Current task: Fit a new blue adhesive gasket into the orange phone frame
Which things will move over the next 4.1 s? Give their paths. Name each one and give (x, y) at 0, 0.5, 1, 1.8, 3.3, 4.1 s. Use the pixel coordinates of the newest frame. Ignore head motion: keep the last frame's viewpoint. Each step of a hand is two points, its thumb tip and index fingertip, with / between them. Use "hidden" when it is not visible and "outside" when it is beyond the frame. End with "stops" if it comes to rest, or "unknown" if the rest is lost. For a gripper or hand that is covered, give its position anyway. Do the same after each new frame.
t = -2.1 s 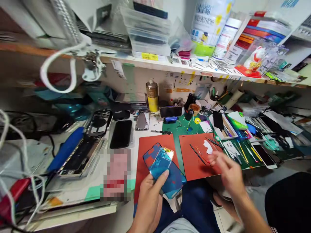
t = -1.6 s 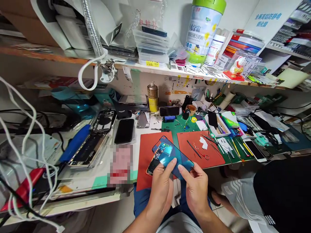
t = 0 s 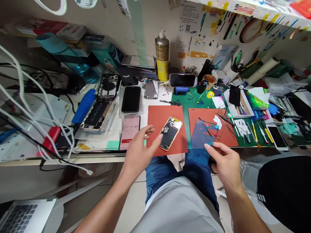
blue adhesive gasket sheet: (201, 142) (210, 149) (202, 148) (188, 145) (175, 139) (174, 138)
left hand: (164, 136)/(157, 128) (172, 140)/(163, 124) (173, 139)/(165, 123) (160, 135)/(162, 129) (161, 122)/(166, 118) (161, 122)/(165, 119)
right hand: (205, 145)/(208, 145) (213, 154)/(216, 151) unknown

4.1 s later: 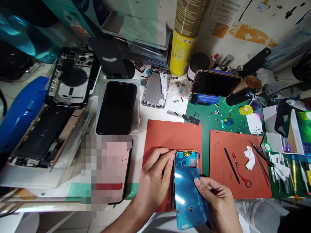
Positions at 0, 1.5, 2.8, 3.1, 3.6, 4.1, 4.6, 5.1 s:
left hand: (170, 157)/(177, 151) (169, 157)/(177, 152) (169, 159)/(175, 151) (169, 159)/(176, 151) (182, 175)/(196, 160) (185, 174)/(196, 156) stops

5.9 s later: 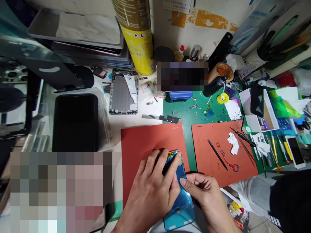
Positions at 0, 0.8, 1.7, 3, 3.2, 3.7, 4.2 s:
left hand: (172, 173)/(180, 155) (171, 176)/(181, 157) (171, 179)/(183, 163) (174, 185)/(186, 169) (175, 187)/(185, 171) (173, 190)/(185, 175) (173, 189)/(184, 175)
right hand: (181, 179)/(175, 186) (185, 173)/(178, 186) (182, 174)/(184, 192) (185, 180)/(182, 195) (185, 179)/(185, 196) (185, 179)/(183, 196) (185, 182)/(186, 203)

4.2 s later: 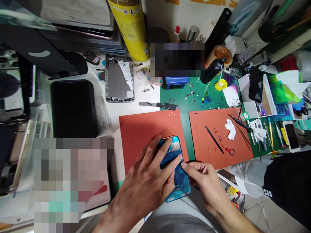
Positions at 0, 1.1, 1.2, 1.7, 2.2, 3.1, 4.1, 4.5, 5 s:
left hand: (171, 169)/(181, 157) (166, 201)/(165, 188) (167, 201)/(166, 189) (169, 201)/(167, 186) (170, 203)/(167, 187) (167, 198)/(167, 185) (166, 198)/(168, 185) (145, 201)/(166, 185) (142, 201)/(166, 182)
right hand: (181, 162)/(183, 181) (180, 175)/(183, 186) (181, 175)/(183, 185) (180, 176)/(182, 184) (180, 176)/(182, 184) (182, 175)/(181, 186) (181, 176)/(185, 189) (182, 178)/(187, 189) (183, 183)/(186, 189)

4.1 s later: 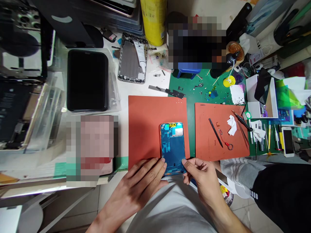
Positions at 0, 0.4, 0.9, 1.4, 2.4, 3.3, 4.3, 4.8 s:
left hand: (163, 178)/(167, 166) (144, 176)/(166, 165) (142, 177)/(166, 164) (146, 180)/(167, 169) (159, 185)/(177, 174) (158, 184)/(175, 173) (170, 189)/(182, 169) (154, 184)/(172, 165)
right hand: (181, 159)/(182, 172) (182, 160)/(184, 173) (182, 165)/(183, 172) (182, 166)/(182, 172) (182, 164)/(181, 170) (189, 165)/(186, 169) (188, 166)/(185, 166) (189, 167)/(186, 166)

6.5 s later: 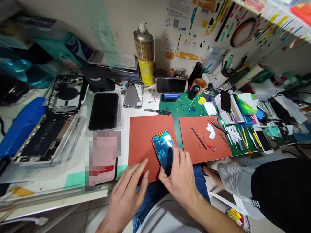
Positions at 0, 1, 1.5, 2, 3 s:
orange phone frame: (165, 152) (166, 150) (168, 157) (167, 161) (164, 161)
blue adhesive gasket sheet: (165, 152) (167, 150) (169, 157) (167, 161) (164, 162)
black spudger stick: (199, 138) (197, 136) (208, 146) (180, 152) (169, 151)
left hand: (145, 173)/(149, 161) (155, 158)/(157, 131) (159, 163)/(162, 137) (161, 172)/(152, 145) (161, 172)/(152, 148)
right hand: (167, 166)/(172, 146) (202, 138)/(199, 139) (205, 149)/(201, 145) (180, 153)/(178, 153) (168, 151)/(166, 151)

